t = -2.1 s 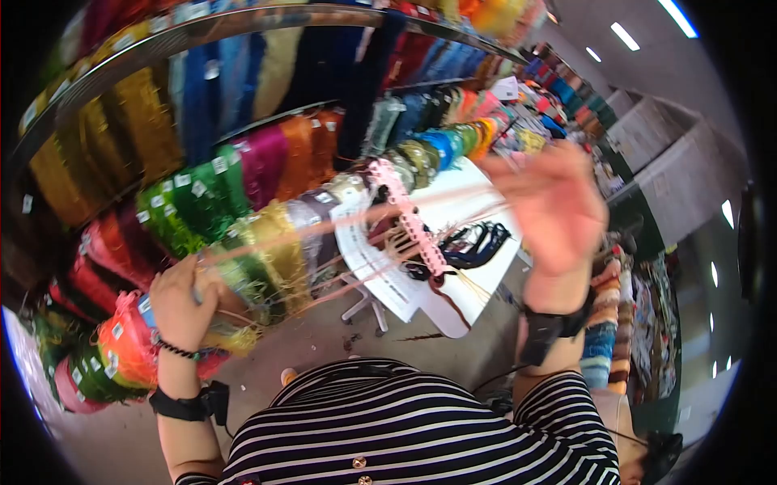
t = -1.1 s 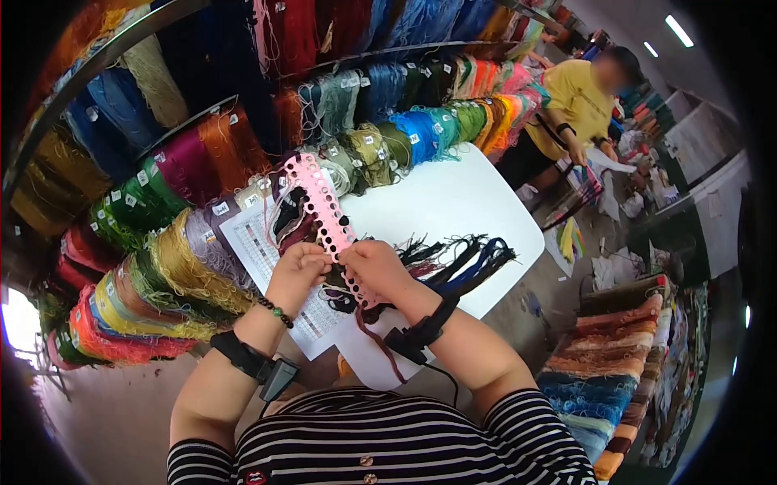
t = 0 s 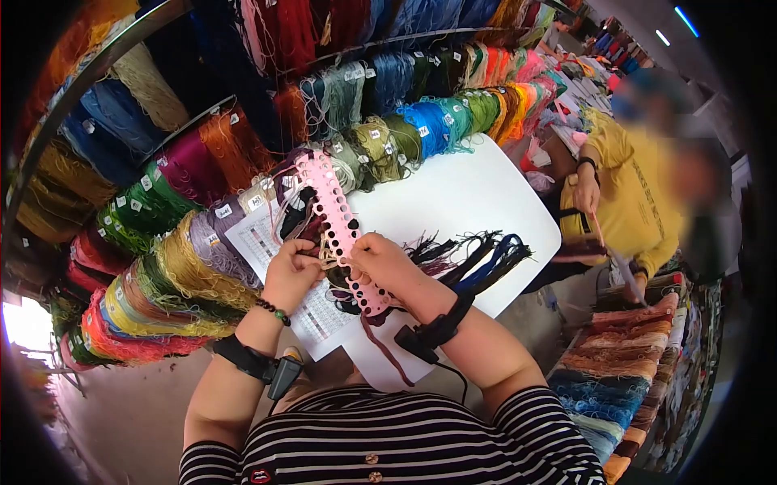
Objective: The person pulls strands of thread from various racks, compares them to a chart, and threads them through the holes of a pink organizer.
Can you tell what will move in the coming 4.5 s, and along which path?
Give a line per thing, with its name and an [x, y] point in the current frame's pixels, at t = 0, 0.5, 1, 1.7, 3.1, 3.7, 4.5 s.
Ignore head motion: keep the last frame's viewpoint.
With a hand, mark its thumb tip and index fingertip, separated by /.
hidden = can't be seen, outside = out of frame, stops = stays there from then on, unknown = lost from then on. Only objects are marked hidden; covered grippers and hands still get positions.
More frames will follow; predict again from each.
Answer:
pink thread organizer: [339, 227] [340, 225] [343, 236] [429, 236] [608, 225] [501, 334] [525, 354]
printed paper color chart: [303, 291] [303, 291] [303, 291] [303, 291] [276, 237] [320, 226] [367, 237]
tan thread strand: [331, 261] [344, 259] [337, 265] [351, 314] [472, 293] [404, 344] hidden
left hand: [319, 267]/[312, 248] [339, 258]/[341, 234] [321, 265]/[316, 240] [246, 335]/[250, 331] [220, 280]/[230, 274] [246, 240]/[257, 236] [285, 245]/[296, 240]
right hand: [354, 253]/[355, 257] [360, 252]/[357, 253] [356, 255]/[360, 255] [443, 256]/[441, 267] [611, 255]/[604, 245] [503, 366]/[491, 365] [522, 386]/[514, 378]

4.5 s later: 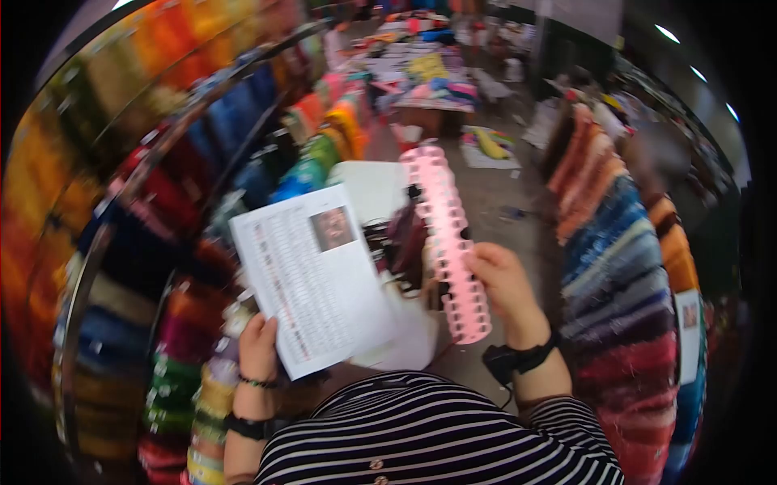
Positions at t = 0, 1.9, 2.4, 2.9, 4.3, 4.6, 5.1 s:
pink thread organizer: [449, 240] hidden hidden hidden [357, 310] [354, 300] [360, 298]
printed paper color chart: [313, 276] hidden hidden hidden [336, 296] stops
dark maroon thread strand: hidden hidden hidden hidden [362, 336] [359, 327] [368, 320]

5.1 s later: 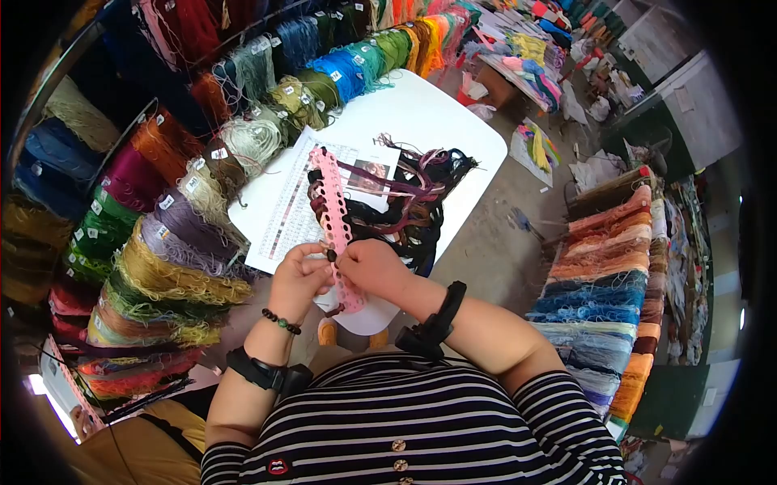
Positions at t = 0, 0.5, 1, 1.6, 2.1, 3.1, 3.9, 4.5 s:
pink thread organizer: [336, 227] [331, 225] [333, 228] [463, 198] [435, 218] [635, 310] hidden [668, 304]
printed paper color chart: [311, 204] [311, 204] [311, 204] [311, 204] [323, 211] [518, 230] [674, 257] [657, 287]
tan thread strand: hidden hidden hidden [418, 235] [496, 279] [599, 343] hidden hidden
dark maroon thread strand: [331, 256] [325, 259] [335, 264] [371, 283] [369, 296] [589, 376] hidden hidden
left hand: [329, 269]/[323, 251] [312, 268]/[309, 251] [343, 281]/[341, 248] [215, 315]/[213, 313] [282, 221]/[259, 201] [499, 220]/[496, 186] [682, 233]/[683, 231] [659, 274]/[660, 272]
right hand: [340, 262]/[349, 273] [341, 266]/[345, 262] [353, 259]/[367, 254] [472, 245]/[473, 249] [449, 271]/[454, 279] [624, 343]/[620, 348] unknown

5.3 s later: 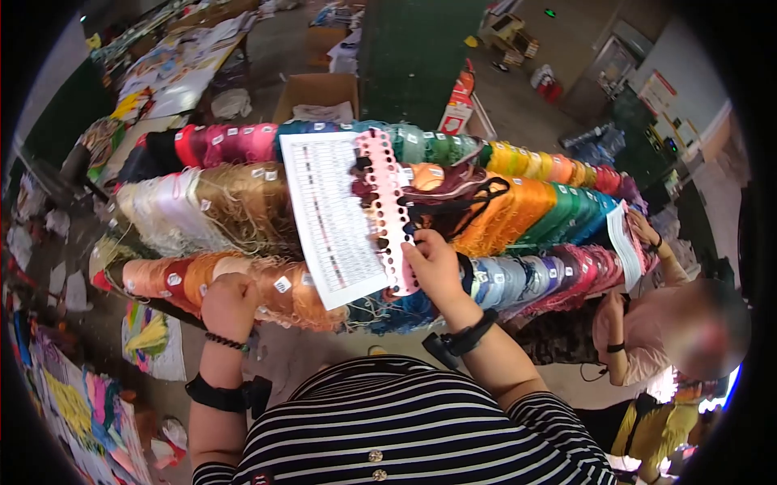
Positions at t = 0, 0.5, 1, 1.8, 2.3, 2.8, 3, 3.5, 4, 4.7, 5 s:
peach thread strand: hidden hidden hidden hidden hidden hidden [247, 311] [247, 305] [246, 304] [240, 304] [232, 303]
left hand: [250, 286]/[248, 287] [238, 287]/[241, 289] [232, 290]/[236, 294] [248, 297]/[247, 296] [241, 295]/[245, 298] [235, 300]/[242, 300] [236, 303]/[244, 299] [238, 304]/[245, 299] [246, 309]/[247, 302] [236, 312]/[237, 297] [230, 311]/[228, 294]
right hand: [405, 247]/[414, 240] [406, 246]/[414, 241] [414, 243]/[420, 238] [415, 244]/[420, 235] [413, 246]/[420, 232] [350, 272]/[345, 258] [286, 300]/[282, 293] [255, 295]/[250, 293] [255, 294]/[248, 287] [257, 308]/[245, 301] [250, 314]/[239, 304]

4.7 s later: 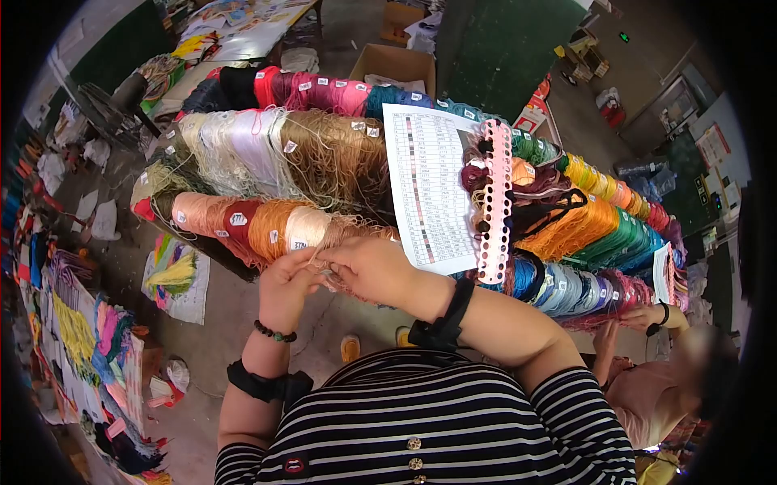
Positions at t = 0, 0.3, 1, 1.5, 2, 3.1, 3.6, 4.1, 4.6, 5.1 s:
peach thread strand: [318, 259] [310, 256] [346, 276] [333, 251] [322, 256] [323, 250] [258, 282] [250, 294] [235, 316] [317, 212]
left hand: [309, 267]/[312, 250] [302, 264]/[303, 246] [345, 287]/[350, 281] [327, 256]/[325, 253] [310, 260]/[314, 260] [310, 264]/[314, 263] [192, 330]/[194, 333] [161, 368]/[163, 365] [220, 321]/[235, 326] [266, 303]/[278, 308]
right hand: [340, 266]/[327, 257] [333, 272]/[323, 259] [353, 264]/[341, 248] [356, 260]/[350, 256] [356, 260]/[351, 256] [356, 261]/[349, 254] [343, 271]/[328, 225] [321, 277]/[295, 239] [254, 321]/[253, 317] [354, 163]/[348, 208]

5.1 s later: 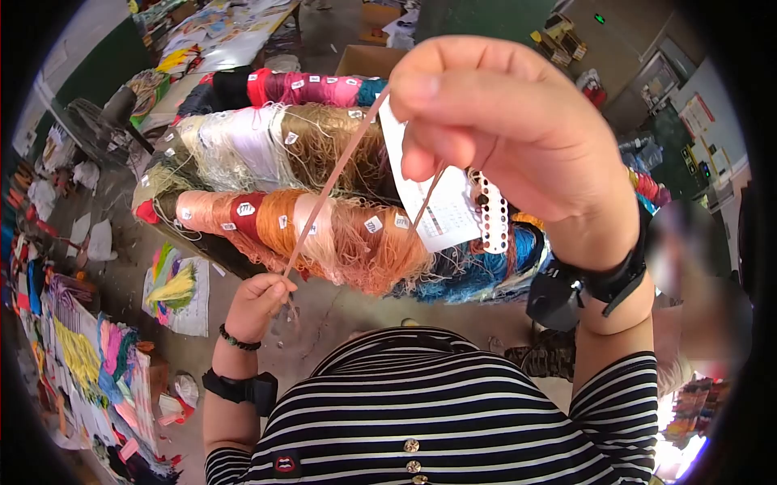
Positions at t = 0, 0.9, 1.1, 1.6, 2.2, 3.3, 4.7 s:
pink thread organizer: [488, 200] [488, 200] [492, 175] [495, 174] [488, 176] [488, 181] [682, 96]
printed paper color chart: [431, 194] [431, 194] [431, 194] [431, 194] [431, 194] [431, 194] [407, 147]
peach thread strand: [338, 173] [542, 274] [496, 214] [496, 215] [499, 215] [444, 198] [524, 163]
left hand: [281, 284]/[293, 290] [475, 219]/[477, 224] [493, 203]/[484, 206] [490, 218]/[485, 201] [500, 204]/[494, 191] [333, 155]/[325, 147] [342, 159]/[344, 159]
right hand: [412, 74]/[398, 119] [550, 214]/[544, 209] [504, 219]/[497, 226] [506, 213]/[500, 229] [498, 217]/[498, 218] [511, 214]/[513, 212] [689, 108]/[683, 100]

